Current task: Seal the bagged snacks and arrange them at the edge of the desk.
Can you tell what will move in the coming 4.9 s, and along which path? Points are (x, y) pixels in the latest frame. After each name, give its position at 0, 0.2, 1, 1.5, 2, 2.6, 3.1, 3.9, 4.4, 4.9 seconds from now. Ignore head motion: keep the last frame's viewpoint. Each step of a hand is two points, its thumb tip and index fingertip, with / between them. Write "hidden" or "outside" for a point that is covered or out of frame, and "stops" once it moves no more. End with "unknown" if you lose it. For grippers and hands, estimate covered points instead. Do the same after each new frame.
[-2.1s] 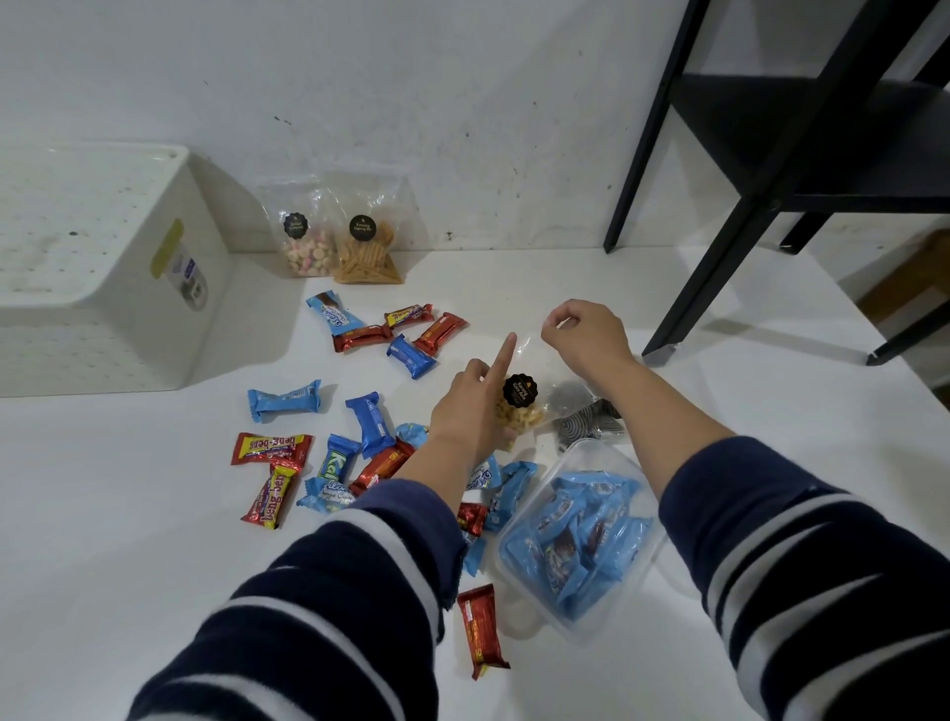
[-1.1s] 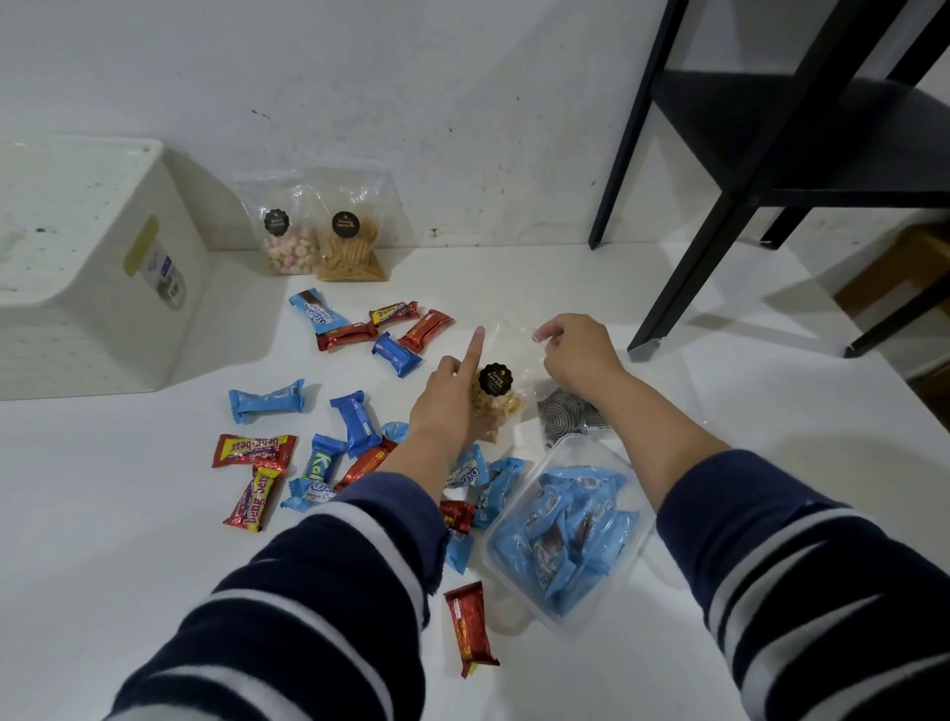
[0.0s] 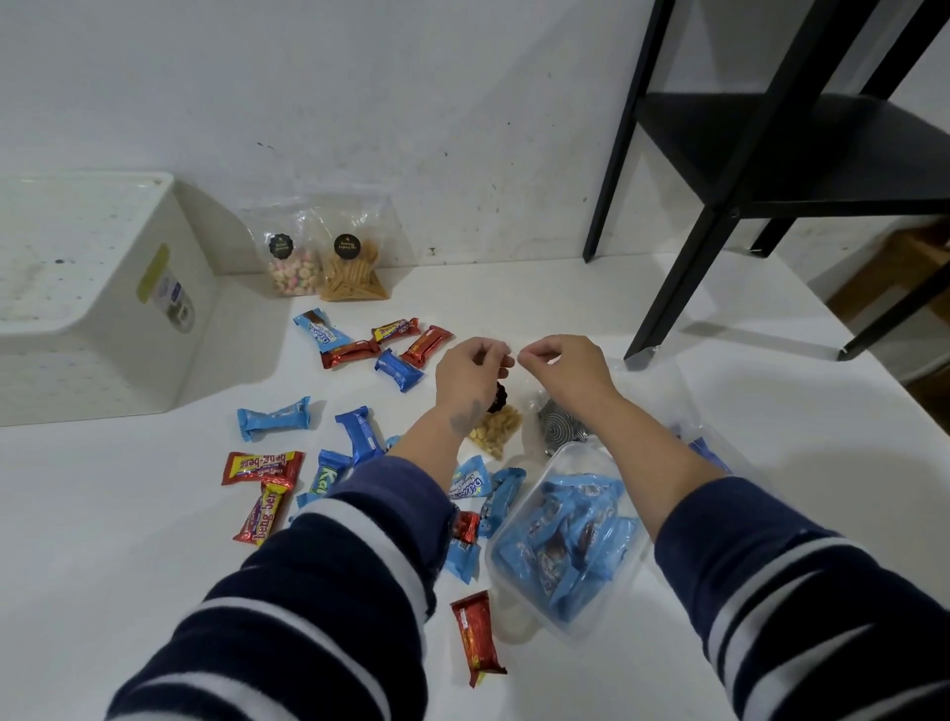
clear bag of pale yellow snacks: (497, 416) (498, 418) (486, 397) (420, 263) stops
clear bag of dark striped snacks: (560, 424) (560, 424) (560, 424) hidden hidden (597, 396) (596, 396) (521, 393) (530, 394) (529, 396)
left hand: (497, 344)/(508, 353) (502, 347)/(511, 357) (451, 408)/(466, 348) (417, 286)/(402, 233) (427, 304)/(412, 257) (596, 424)/(571, 367) (579, 435)/(561, 371) (502, 415)/(480, 346) (501, 416)/(506, 345) (498, 419)/(511, 346)
right hand: (523, 352)/(519, 352) (533, 349)/(526, 358) (510, 395)/(500, 345) (435, 263)/(431, 218) (462, 291)/(443, 269) (652, 376)/(621, 354) (659, 371)/(650, 376) (582, 330)/(571, 331) (577, 325)/(575, 328) (567, 322)/(566, 327)

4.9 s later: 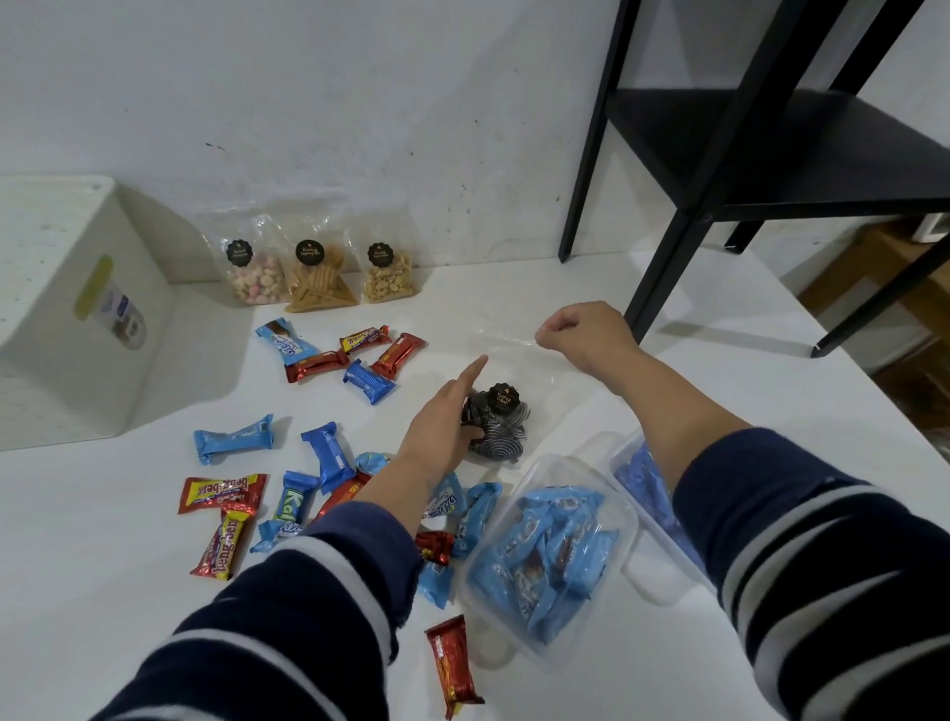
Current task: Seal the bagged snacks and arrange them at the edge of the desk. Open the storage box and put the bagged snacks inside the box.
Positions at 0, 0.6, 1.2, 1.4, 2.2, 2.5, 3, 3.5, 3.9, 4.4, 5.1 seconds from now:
clear bag of dark striped snacks: (499, 416) (502, 413) (511, 416) (513, 416) (504, 415) (497, 411) (492, 404) (491, 408) (488, 395) (453, 271) (435, 273)
left hand: (472, 431)/(483, 355) (465, 420)/(498, 347) (473, 419)/(512, 348) (475, 422)/(515, 348) (468, 421)/(504, 348) (464, 418)/(493, 345) (486, 325)/(495, 337) (490, 367)/(471, 352) (474, 414)/(469, 372) (446, 297)/(437, 254) (349, 306)/(357, 286)
right hand: (540, 331)/(539, 336) (544, 328)/(543, 333) (549, 324)/(548, 332) (546, 327)/(545, 329) (547, 329)/(532, 327) (568, 342)/(541, 337) (512, 341)/(504, 330) (518, 315)/(513, 324) (518, 366)/(521, 336) (465, 273)/(461, 227) (398, 300)/(394, 278)

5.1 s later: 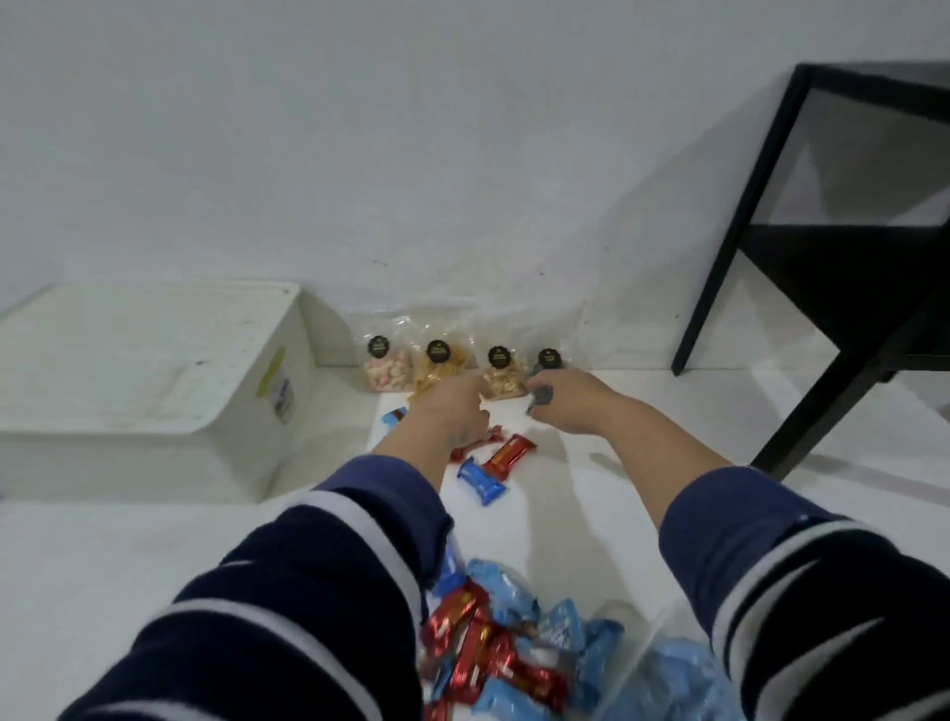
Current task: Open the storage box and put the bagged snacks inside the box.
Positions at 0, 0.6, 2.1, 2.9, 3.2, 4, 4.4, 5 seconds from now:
white perforated storage box lid: (134, 354) (134, 354) (137, 332) outside (4, 666) (14, 605) stops
left hand: (481, 409)/(488, 389) (13, 536)/(57, 501) outside outside outside outside (43, 615)/(104, 556) (358, 395)/(364, 372)
right hand: (531, 410)/(525, 386) (141, 537)/(180, 480) (162, 297)/(232, 262) outside/(41, 550) outside/(94, 581) outside/(80, 632) (129, 681)/(203, 659) (413, 400)/(432, 377)

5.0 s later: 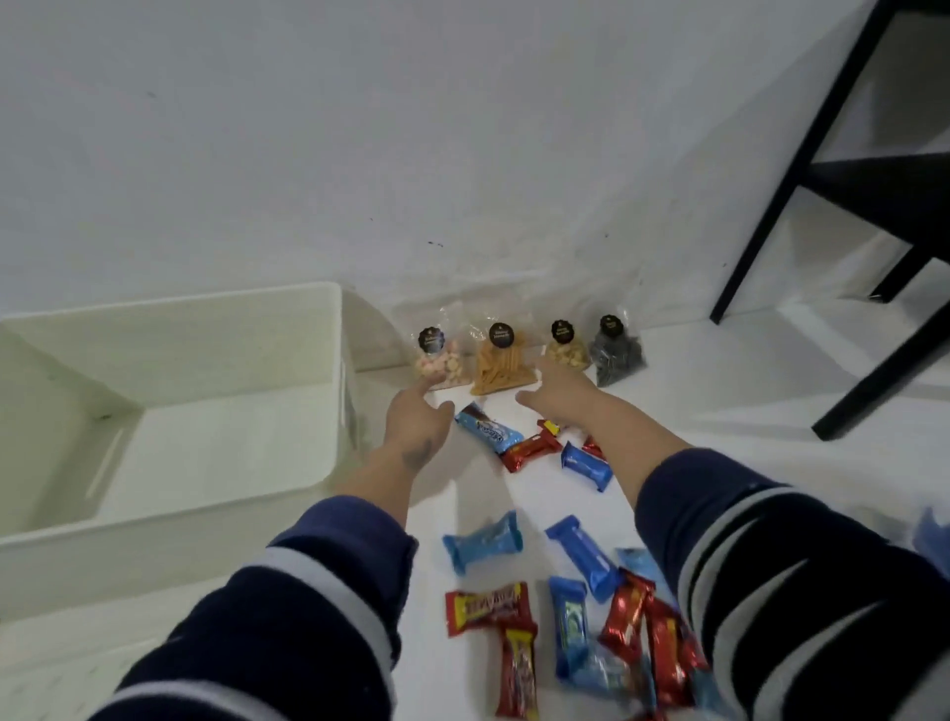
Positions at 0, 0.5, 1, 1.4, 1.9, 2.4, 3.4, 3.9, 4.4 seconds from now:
clear bag of pink and yellow snacks: (436, 357) (440, 356) (431, 313) (319, 275) outside (97, 406) (92, 423) stops
clear bag of orange stick snacks: (502, 358) (496, 358) (499, 318) (420, 281) (124, 400) (202, 409) (171, 411) stops
left hand: (448, 401)/(440, 374) (436, 379)/(420, 335) (404, 340)/(407, 274) (276, 307)/(273, 203) outside (38, 420)/(65, 363) (121, 474)/(162, 430) (440, 458)/(461, 426) (583, 368)/(561, 327)
right hand: (516, 396)/(520, 366) (496, 368)/(507, 308) (497, 334)/(522, 261) (412, 302)/(451, 174) (115, 418)/(115, 290) (194, 417)/(209, 346) (196, 476)/(228, 416) (533, 484)/(543, 431) (649, 379)/(638, 351)

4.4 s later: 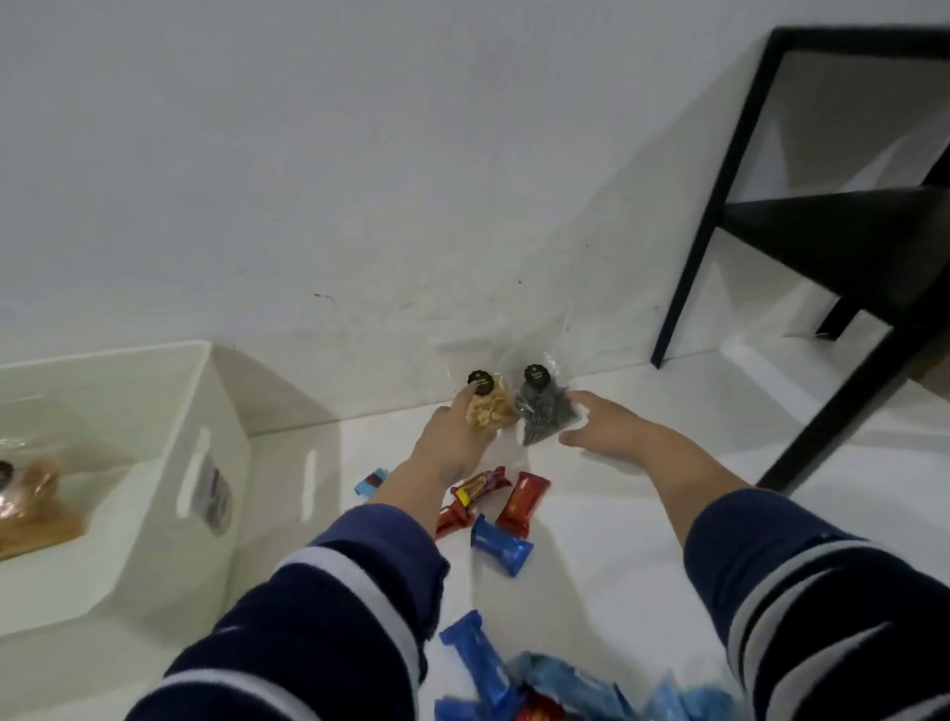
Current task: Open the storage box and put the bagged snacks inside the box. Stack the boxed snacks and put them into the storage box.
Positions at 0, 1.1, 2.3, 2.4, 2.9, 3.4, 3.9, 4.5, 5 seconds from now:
clear bag of pale yellow snacks: (487, 398) (376, 377) (99, 470) (114, 467) (89, 475) (78, 464) stops
clear bag of dark striped snacks: (542, 398) (445, 373) (138, 448) (150, 451) (132, 468) (126, 487) (118, 512) stops
clear tub of light blue snack packets: hidden hidden hidden hidden hidden hidden (705, 639) (705, 639) (707, 664)
left hand: (494, 428)/(474, 382) (337, 407)/(337, 316) (3, 502)/(49, 420) (28, 493)/(72, 415) (19, 477)/(57, 425) outside/(37, 529) outside outside outside/(839, 720)
right hand: (563, 440)/(557, 406) (468, 376)/(463, 291) (142, 440)/(166, 376) (149, 452)/(178, 385) (123, 447)/(142, 418) outside/(56, 507) outside outside outside

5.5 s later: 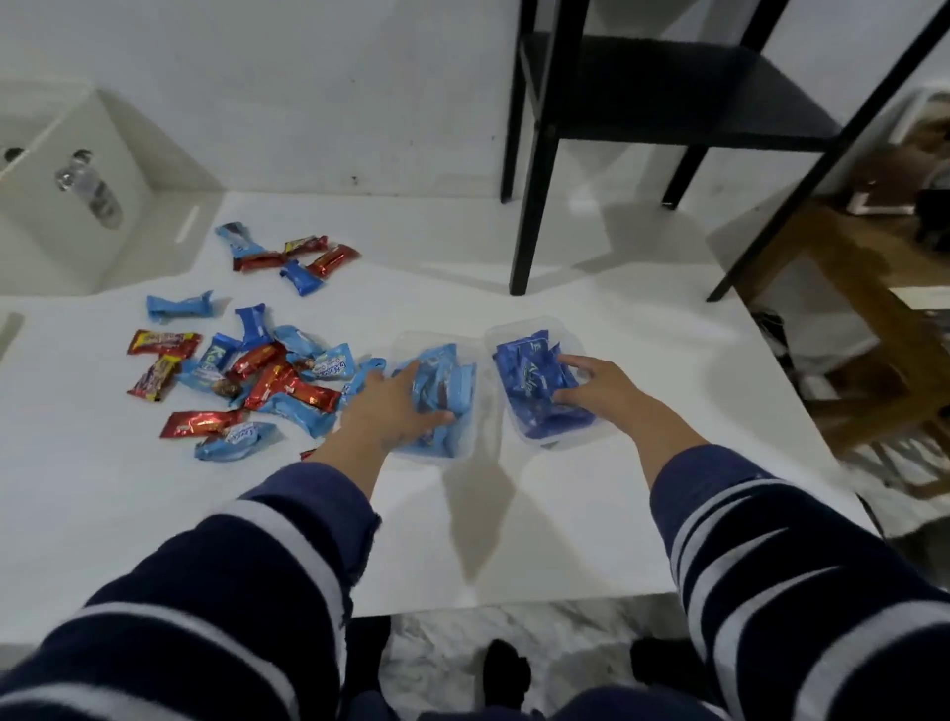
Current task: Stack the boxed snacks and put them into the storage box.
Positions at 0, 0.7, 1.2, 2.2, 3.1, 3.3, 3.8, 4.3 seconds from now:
clear tub of light blue snack packets: (438, 395) (439, 396) (454, 412) (170, 350) (29, 177) (72, 195) (142, 266) (156, 277)
clear tub of dark blue snack packets: (542, 382) (514, 347) (469, 368) (11, 302) outside outside outside outside
left hand: (453, 412)/(415, 358) (432, 336)/(415, 336) (440, 365)/(402, 329) outside outside outside outside outside
right hand: (555, 397)/(555, 358) (539, 360)/(546, 315) (490, 388)/(497, 318) (4, 324)/(49, 221) outside outside outside/(10, 177) outside/(19, 176)

